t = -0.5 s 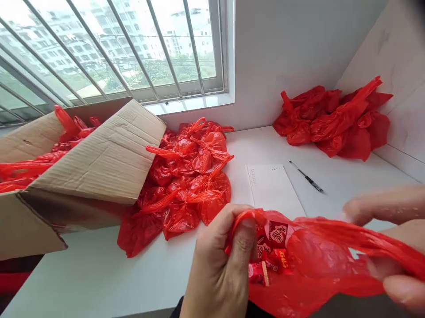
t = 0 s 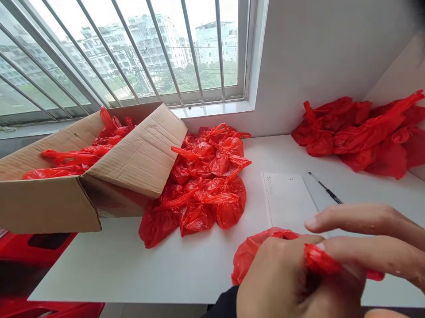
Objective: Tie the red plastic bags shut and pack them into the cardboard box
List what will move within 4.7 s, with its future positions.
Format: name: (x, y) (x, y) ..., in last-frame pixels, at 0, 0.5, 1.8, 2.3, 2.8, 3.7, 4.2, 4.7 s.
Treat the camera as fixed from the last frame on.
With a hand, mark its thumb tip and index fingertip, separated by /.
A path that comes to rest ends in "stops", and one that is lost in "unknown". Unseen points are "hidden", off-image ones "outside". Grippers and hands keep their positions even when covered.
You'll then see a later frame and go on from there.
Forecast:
red plastic bag of sweets: (269, 252) (279, 264) (290, 245) (278, 254) (271, 253) (274, 252) (258, 239) (162, 207)
left hand: (363, 272)/(356, 284) (284, 224)/(301, 239) (255, 267)/(252, 227) (270, 258)/(274, 230) (272, 261)/(271, 237) (260, 261)/(264, 247) (243, 253)/(246, 247) (165, 222)/(155, 208)

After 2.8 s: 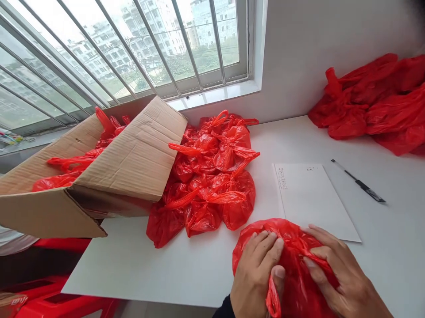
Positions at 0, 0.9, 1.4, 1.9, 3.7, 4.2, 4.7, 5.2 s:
red plastic bag of sweets: (286, 265) (289, 257) (270, 260) (157, 219) (164, 200) stops
left hand: (286, 272)/(285, 242) (273, 263)/(276, 248) (252, 264)/(255, 257) (166, 226)/(154, 212) (258, 221)/(267, 209) unknown
right hand: (310, 264)/(304, 256) (337, 242)/(332, 241) (326, 247)/(321, 227) (323, 235)/(322, 222) (317, 226)/(311, 222) (316, 219)/(309, 218) unknown

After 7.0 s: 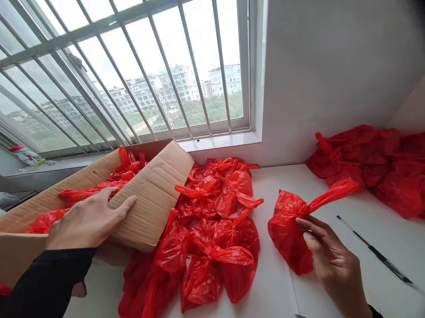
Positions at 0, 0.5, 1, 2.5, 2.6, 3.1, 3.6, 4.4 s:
red plastic bag with long handles: (292, 231) (293, 237) (302, 238) (302, 249) (303, 250) (297, 250) (292, 239) (300, 234)
left hand: (138, 195)/(120, 189) (135, 191)/(118, 195) (135, 191)/(115, 194) (288, 231)/(311, 228) (289, 232)/(311, 228) (286, 229)/(293, 236) (282, 218)/(284, 226) (279, 216)/(276, 223)
right hand: (306, 235)/(298, 221) (299, 235)/(294, 227) (305, 232)/(297, 225) (311, 228)/(305, 223) (311, 230)/(307, 223) (319, 229)/(316, 226) (343, 212)/(336, 211) (323, 218)/(319, 220)

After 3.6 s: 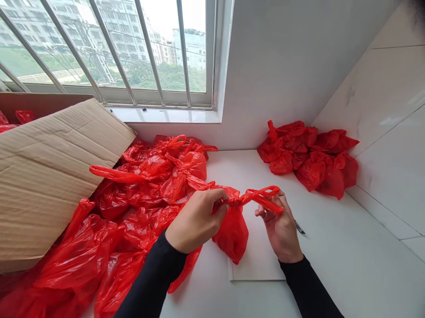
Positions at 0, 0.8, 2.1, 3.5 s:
red plastic bag with long handles: (230, 228) (237, 220) (236, 215) (252, 219)
left hand: (225, 205)/(226, 213) (224, 203)/(219, 211) (212, 198)/(218, 197) (238, 199)/(232, 204)
right hand: (275, 195)/(271, 194) (260, 201)/(257, 203) (260, 203)/(256, 200) (285, 201)/(279, 204)

